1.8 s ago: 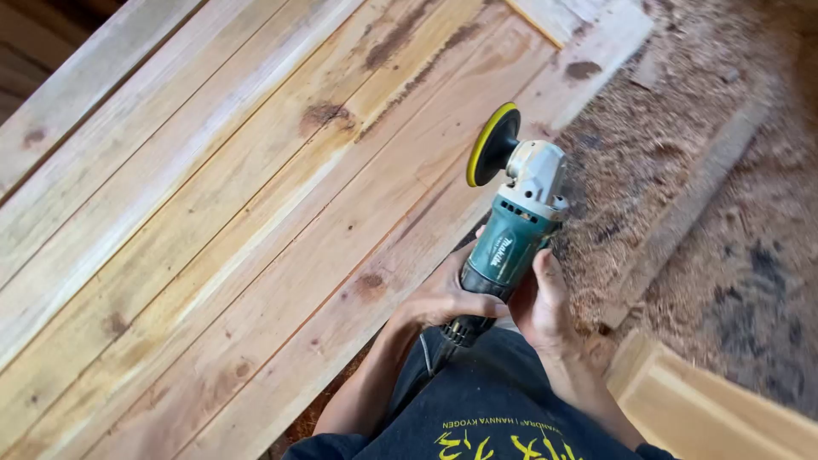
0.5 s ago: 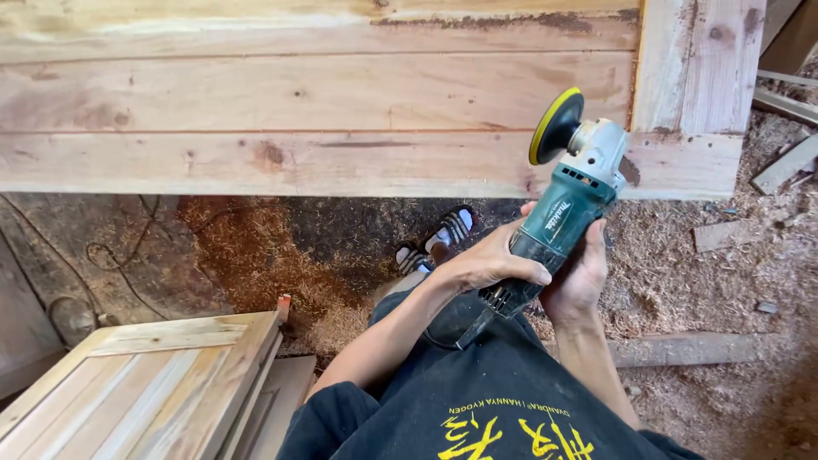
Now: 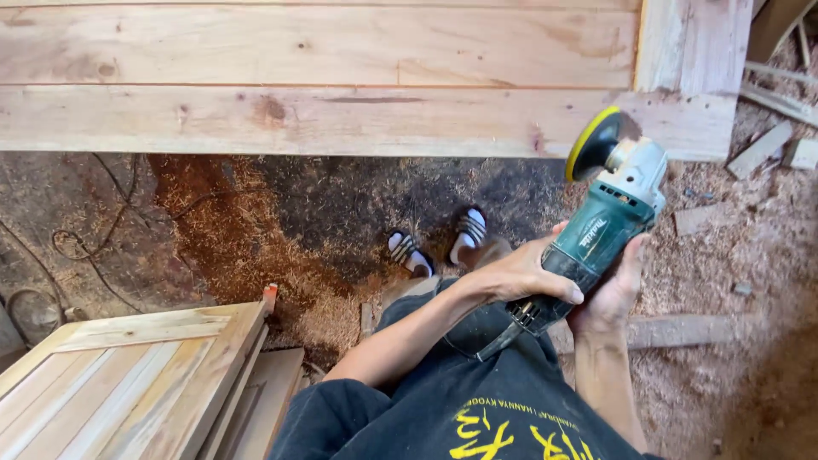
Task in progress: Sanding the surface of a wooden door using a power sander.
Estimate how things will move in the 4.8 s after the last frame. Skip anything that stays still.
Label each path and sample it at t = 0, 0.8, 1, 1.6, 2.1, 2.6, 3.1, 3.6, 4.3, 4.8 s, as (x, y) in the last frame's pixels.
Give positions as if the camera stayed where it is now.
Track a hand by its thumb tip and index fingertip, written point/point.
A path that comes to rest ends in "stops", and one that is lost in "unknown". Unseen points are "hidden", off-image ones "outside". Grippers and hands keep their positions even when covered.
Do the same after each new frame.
teal power sander with yellow-rimmed pad: (603, 220) (685, 174) (680, 184) (661, 170) (648, 170) (658, 171) (654, 166) (651, 163) (644, 154) (647, 148)
left hand: (582, 300)/(580, 267) (697, 165)/(676, 177) (705, 173)/(685, 187) (683, 158)/(656, 181) (666, 157)/(640, 184) (681, 157)/(650, 180) (679, 152)/(647, 177) (687, 141)/(652, 169) (667, 138)/(640, 167) (677, 125)/(638, 159)
right hand: (660, 237)/(586, 213) (665, 187)/(691, 171) (660, 196)/(684, 187) (633, 173)/(665, 170) (621, 174)/(650, 171) (634, 167)/(663, 165) (630, 162)/(660, 160) (622, 167)/(654, 163) (613, 158)/(643, 158) (619, 148)/(652, 143)

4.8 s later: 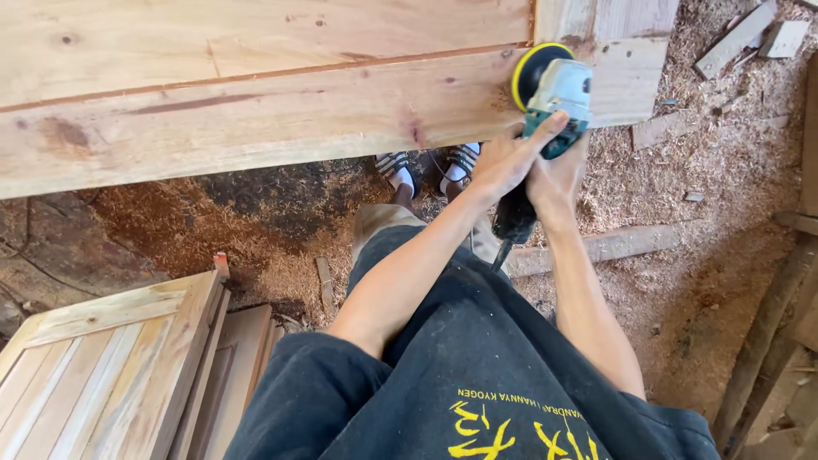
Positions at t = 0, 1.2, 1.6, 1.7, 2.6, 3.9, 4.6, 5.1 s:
teal power sander with yellow-rimmed pad: (550, 133) (534, 149) (563, 142) (559, 133) (548, 139) (446, 165) (535, 127) (632, 105)
left hand: (572, 120)/(544, 139) (545, 141)/(529, 153) (572, 133)/(554, 151) (564, 128)/(547, 149) (551, 130)/(534, 153) (436, 171)/(446, 187) (540, 115)/(519, 133) (644, 93)/(606, 127)
right hand: (518, 134)/(559, 120) (503, 155)/(542, 142) (523, 140)/(567, 128) (518, 135)/(563, 123) (510, 139)/(558, 124) (421, 176)/(458, 154) (504, 126)/(544, 115) (592, 109)/(631, 98)

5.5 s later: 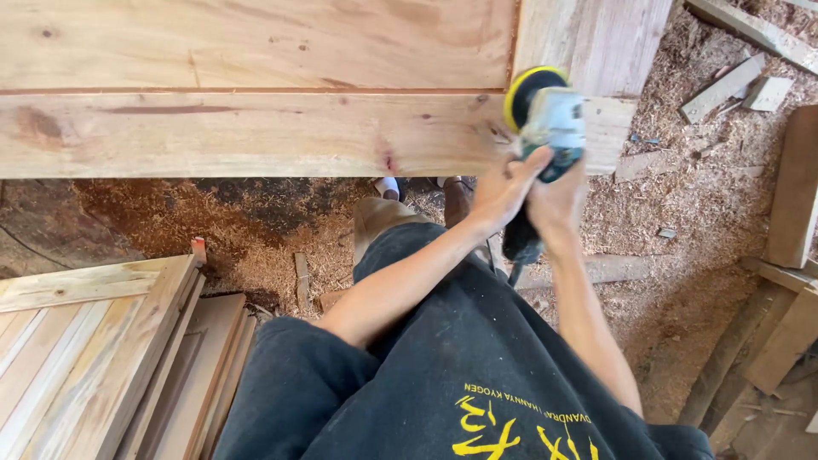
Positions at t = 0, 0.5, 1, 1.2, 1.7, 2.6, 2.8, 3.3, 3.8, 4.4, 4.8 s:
teal power sander with yellow-rimmed pad: (550, 156) (445, 171) (603, 154) (590, 135) (575, 129) (654, 140) (623, 164) (632, 164) (632, 150) (610, 168) (563, 150)
left hand: (539, 149)/(522, 163) (433, 178)/(446, 181) (614, 151)/(582, 177) (593, 129)/(568, 157) (581, 126)/(556, 149) (674, 132)/(625, 151) (648, 158)/(594, 169) (661, 161)/(607, 176) (661, 146)/(598, 163) (631, 159)/(589, 181) (566, 142)/(540, 154)
right hand: (502, 153)/(544, 144) (429, 194)/(461, 167) (570, 153)/(603, 150) (555, 131)/(594, 130) (535, 128)/(579, 123) (628, 127)/(656, 133) (589, 154)/(626, 154) (597, 154)/(629, 162) (608, 133)/(630, 149) (581, 154)/(606, 168) (544, 142)/(582, 146)

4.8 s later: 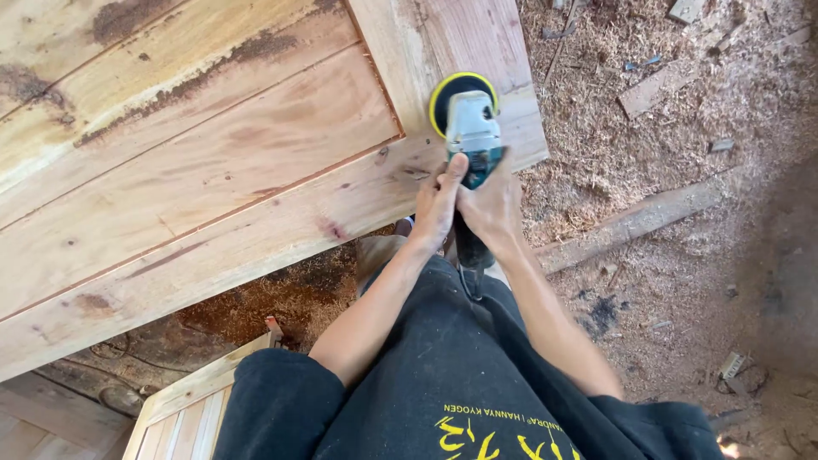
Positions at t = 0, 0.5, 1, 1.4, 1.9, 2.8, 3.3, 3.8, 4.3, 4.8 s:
teal power sander with yellow-rimmed pad: (476, 162) (543, 128) (556, 137) (496, 107) (474, 62) (455, 85) (422, 7) (482, 35) (504, 13) (510, 48)
left hand: (466, 160)/(466, 168) (550, 123)/(535, 131) (567, 125)/(556, 135) (494, 108)/(502, 126) (466, 51)/(479, 84) (457, 54)/(452, 93) outside/(424, 37) (472, 1)/(479, 65) outside/(490, 45) (508, 2)/(503, 68)
right hand: (447, 167)/(497, 147) (517, 148)/(553, 119) (524, 162)/(558, 123) (469, 137)/(503, 100) (443, 84)/(481, 52) (415, 101)/(464, 79) (380, 29)/outside (441, 41)/(493, 35) (467, 13)/(510, 17) (480, 48)/(516, 52)

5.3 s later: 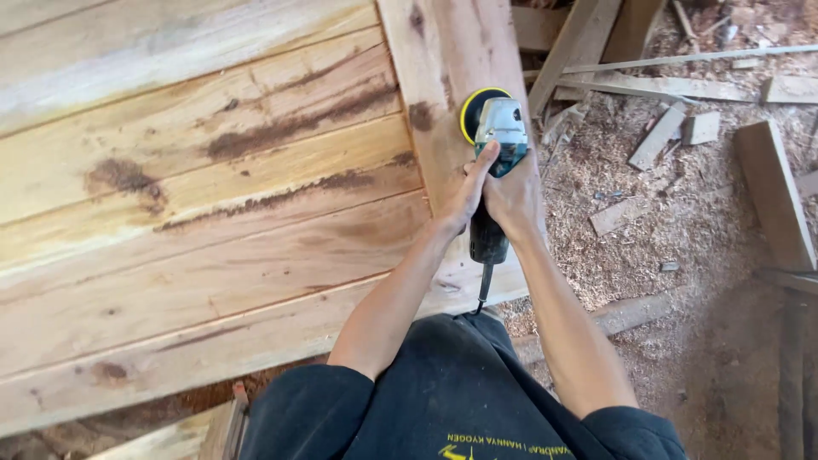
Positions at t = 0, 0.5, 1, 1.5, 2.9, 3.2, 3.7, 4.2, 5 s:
teal power sander with yellow-rimmed pad: (500, 157) (509, 220) (495, 195) (516, 153) (496, 203) (491, 184) (488, 185) (516, 204) (554, 196)
left hand: (503, 148)/(493, 174) (509, 213)/(503, 238) (491, 195)/(498, 220) (512, 154)/(536, 169) (491, 219)/(492, 191) (481, 203)/(479, 178) (480, 213)/(473, 196) (534, 234)/(501, 192) (564, 234)/(541, 193)
right hand: (469, 146)/(506, 148) (474, 222)/(510, 213) (466, 208)/(501, 189) (503, 176)/(522, 142) (509, 236)/(493, 196) (501, 219)/(486, 183) (501, 216)/(477, 182) (537, 220)/(507, 192) (572, 208)/(539, 181)

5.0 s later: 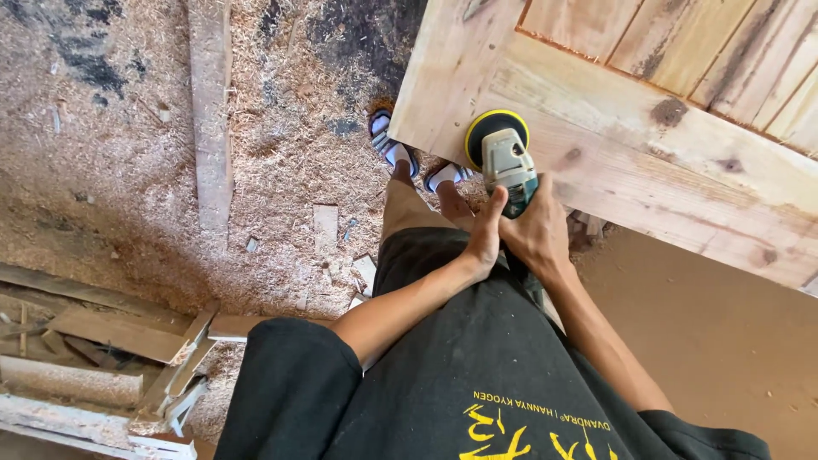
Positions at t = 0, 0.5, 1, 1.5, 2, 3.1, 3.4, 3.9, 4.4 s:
teal power sander with yellow-rimmed pad: (514, 192) (500, 201) (503, 213) (506, 214) (508, 197) (554, 93) (580, 139) (648, 195) (658, 170)
left hand: (506, 182)/(506, 182) (497, 186)/(494, 191) (496, 194)/(494, 202) (506, 195)/(500, 198) (509, 183)/(494, 185) (589, 51)/(559, 89) (643, 116)/(590, 141) (695, 189)/(618, 197) (699, 161)/(625, 177)
right hand: (485, 201)/(525, 187) (480, 212)/(515, 196) (484, 225)/(519, 208) (485, 227)/(520, 209) (482, 208)/(520, 196) (519, 97)/(556, 97) (553, 133)/(588, 144) (622, 171)/(635, 201) (648, 140)/(645, 178)

